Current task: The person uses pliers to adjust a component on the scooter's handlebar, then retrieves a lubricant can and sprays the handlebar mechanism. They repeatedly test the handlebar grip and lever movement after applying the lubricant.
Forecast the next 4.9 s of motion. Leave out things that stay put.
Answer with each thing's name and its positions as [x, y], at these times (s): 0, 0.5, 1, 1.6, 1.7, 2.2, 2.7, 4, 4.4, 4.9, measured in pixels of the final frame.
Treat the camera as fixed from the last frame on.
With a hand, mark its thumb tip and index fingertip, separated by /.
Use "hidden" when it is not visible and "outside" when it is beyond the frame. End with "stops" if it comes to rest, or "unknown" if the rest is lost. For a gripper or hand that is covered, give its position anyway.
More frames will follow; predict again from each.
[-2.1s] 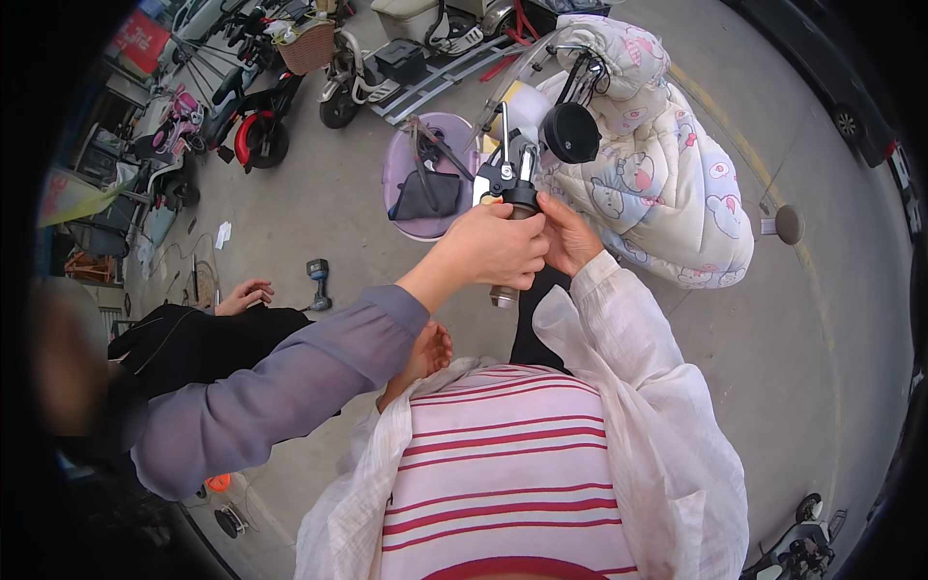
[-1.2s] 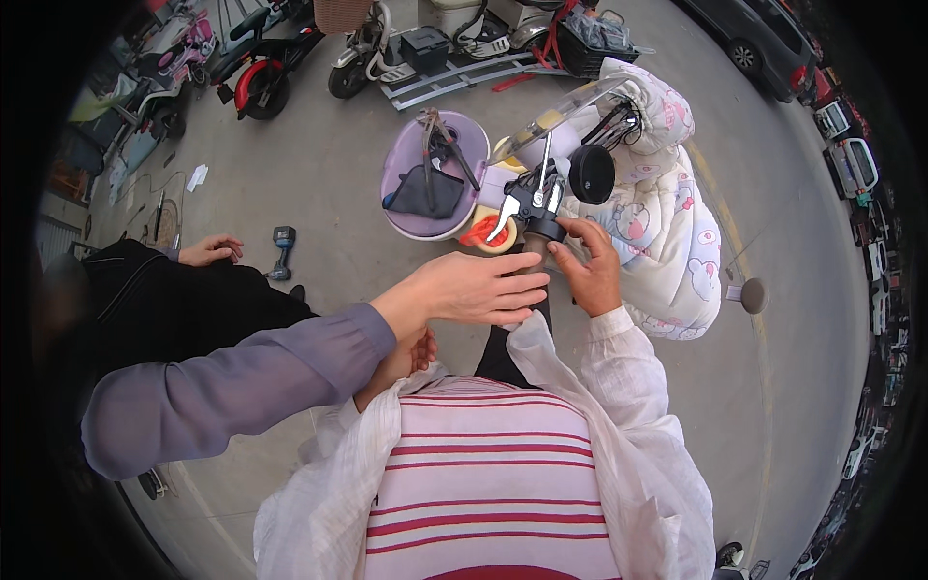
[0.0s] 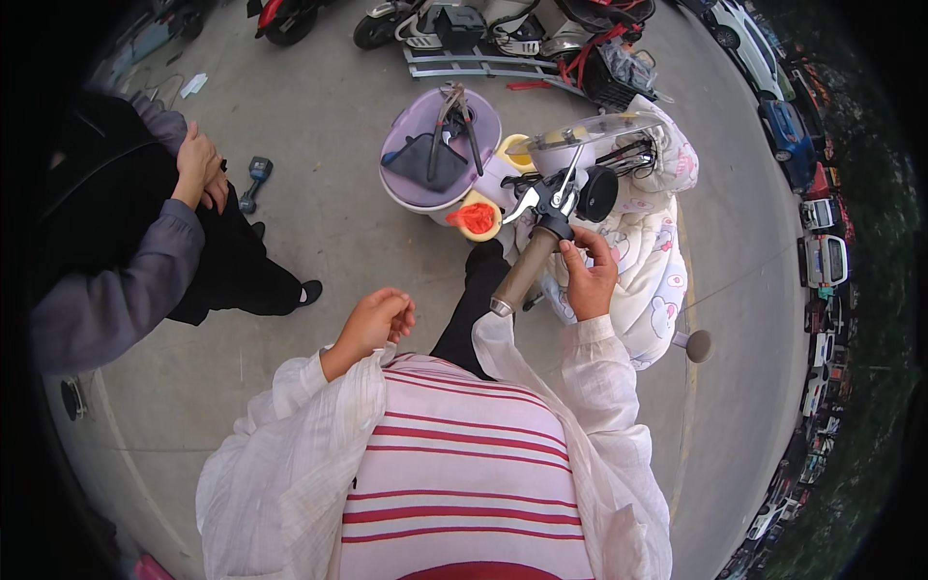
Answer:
left hand: [402, 297]/[409, 309] [402, 296]/[407, 307] [403, 296]/[408, 308] [382, 307]/[385, 316] [383, 306]/[385, 317] [398, 304]/[401, 314] [411, 306]/[414, 317] stops
right hand: [563, 246]/[572, 234] [559, 245]/[567, 232] [573, 240]/[567, 232] [534, 196]/[524, 187] [538, 198]/[527, 188] [537, 212]/[526, 204] [554, 249]/[564, 236] [556, 265]/[554, 249] [500, 357]/[487, 342] [518, 330]/[512, 321]

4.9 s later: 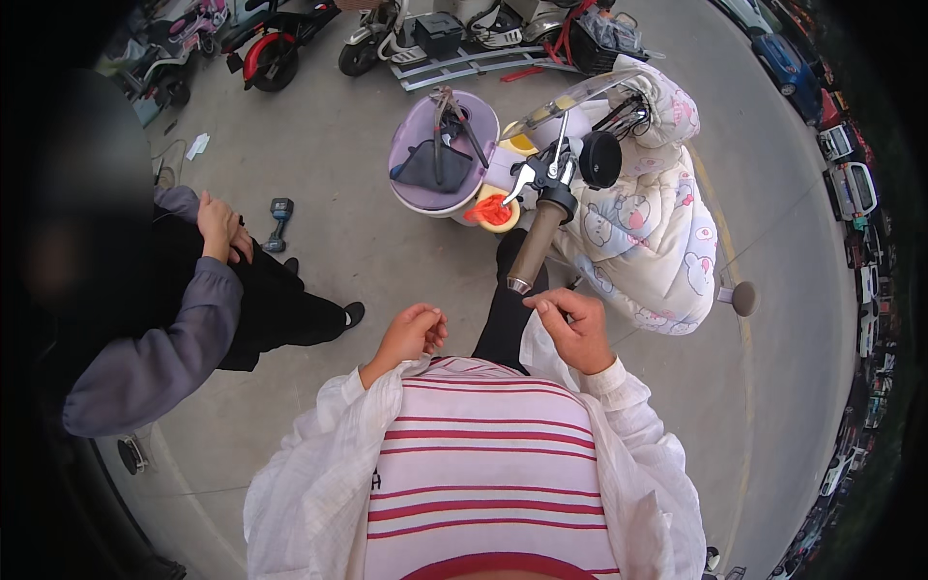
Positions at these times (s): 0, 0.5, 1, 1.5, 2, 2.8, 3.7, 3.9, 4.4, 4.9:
left hand: [435, 309]/[442, 320] [455, 310]/[458, 321] [355, 234]/[397, 221] [546, 268]/[534, 277] [545, 275]/[534, 277] [549, 287]/[536, 290] [553, 266]/[561, 276] [546, 265]/[547, 277] [545, 275]/[525, 281] [538, 276]/[529, 284]
right hand: [538, 305]/[531, 298] [663, 282]/[599, 286] [602, 253]/[569, 244] [562, 207]/[529, 222] [562, 222]/[545, 231] [541, 211]/[542, 233] [531, 223]/[532, 234] [528, 222]/[528, 233] [519, 218]/[522, 228] [529, 226]/[525, 231]

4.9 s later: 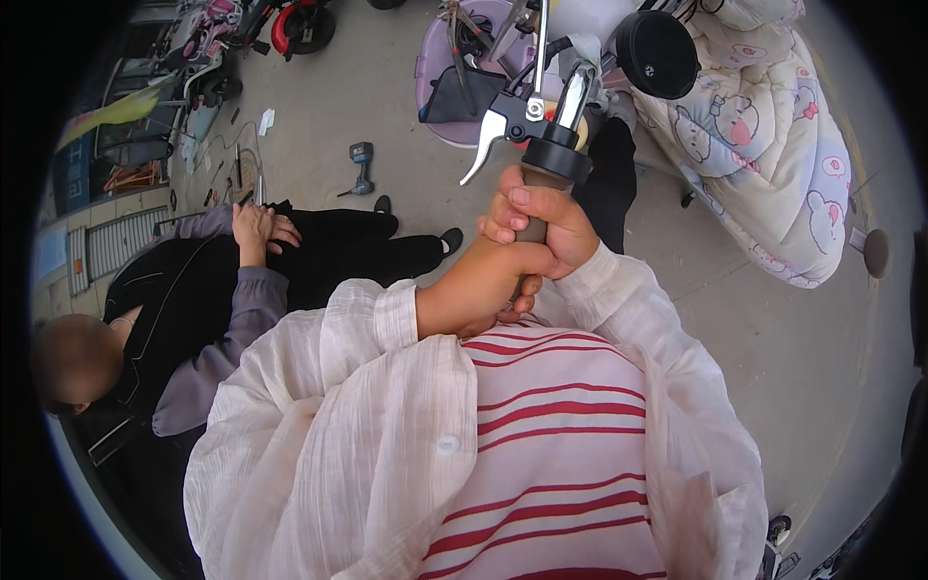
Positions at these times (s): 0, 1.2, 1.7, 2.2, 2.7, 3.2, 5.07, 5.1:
scooter handlebar with brown grip: [529, 232] [553, 242] [568, 242] [561, 233] [529, 216] [535, 229] [536, 207] [533, 210]
left hand: [550, 261]/[529, 279] [561, 293]/[540, 302] [556, 291]/[538, 305] [556, 280]/[550, 294] [565, 251]/[549, 245] [555, 269]/[539, 283] [559, 194]/[566, 211] [560, 194]/[566, 212]
right hand: [520, 194]/[520, 199] [540, 170]/[542, 201] [542, 165]/[554, 196] [534, 170]/[547, 192] [583, 195]/[538, 200] [549, 182]/[543, 205] [647, 343]/[630, 340] [645, 337]/[628, 335]

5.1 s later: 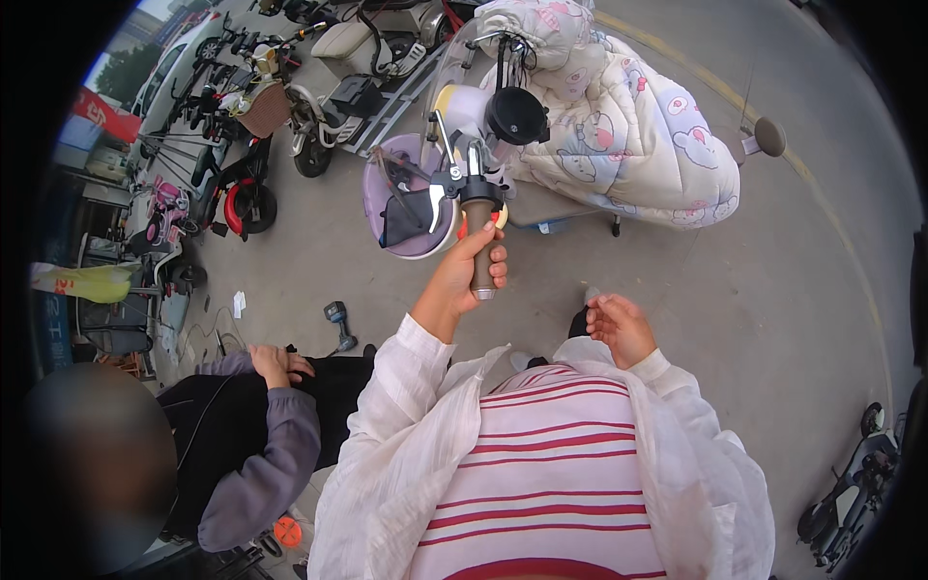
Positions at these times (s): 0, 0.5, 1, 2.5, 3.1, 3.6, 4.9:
scooter handlebar with brown grip: [480, 249] [465, 270] [456, 264] [461, 262] stops
left hand: [489, 224]/[499, 236] [491, 220]/[484, 231] [488, 213]/[450, 220] [495, 232]/[481, 245] [490, 233]/[479, 250] [491, 230]/[478, 247] [473, 213]/[476, 249]
right hand: [604, 297]/[593, 306] [646, 223]/[638, 231] [620, 187]/[614, 197] [638, 198]/[632, 208] stops

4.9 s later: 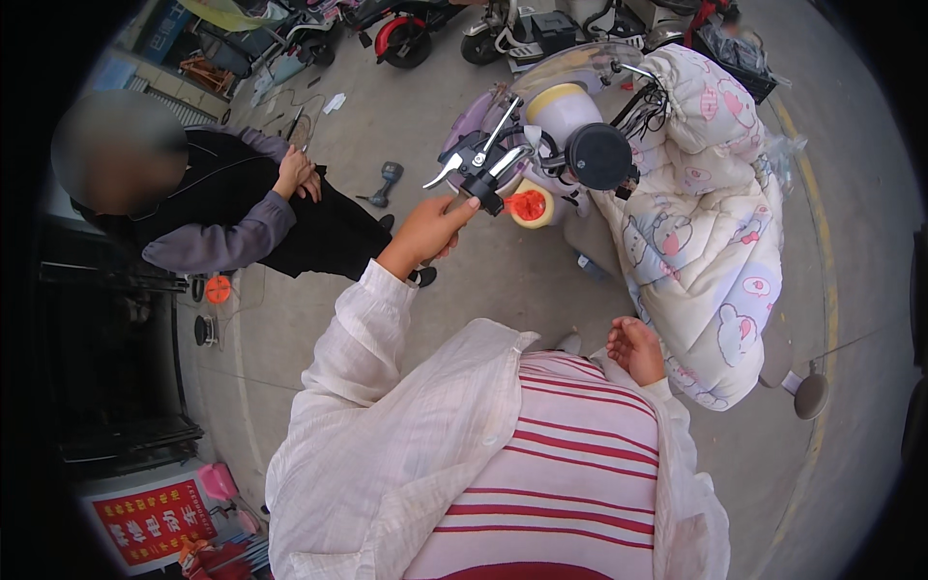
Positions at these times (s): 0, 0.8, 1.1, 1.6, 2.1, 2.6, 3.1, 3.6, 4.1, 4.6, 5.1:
left hand: [475, 201]/[459, 227] [443, 175]/[465, 224] [442, 175]/[467, 222] [464, 189]/[467, 223] [477, 200]/[460, 227] [479, 198]/[461, 225] [452, 200]/[439, 194] [334, 412]/[342, 410] [300, 435]/[306, 432] [238, 400]/[244, 399] [220, 379]/[224, 378]

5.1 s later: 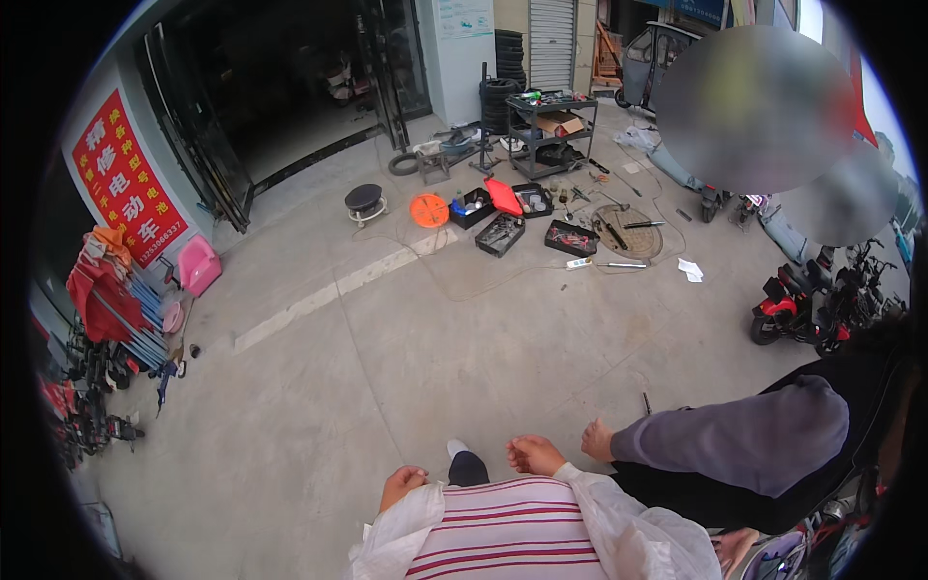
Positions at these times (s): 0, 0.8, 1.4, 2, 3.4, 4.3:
left hand: [423, 474]/[426, 475] [325, 259]/[329, 264] [275, 210]/[277, 215] [274, 160]/[276, 163] [254, 118]/[255, 120] [238, 117]/[238, 119]
right hand: [514, 440]/[508, 447] [415, 250]/[412, 255] [319, 182]/[317, 186] [319, 146]/[318, 148] [270, 103]/[270, 105] [251, 112]/[251, 113]

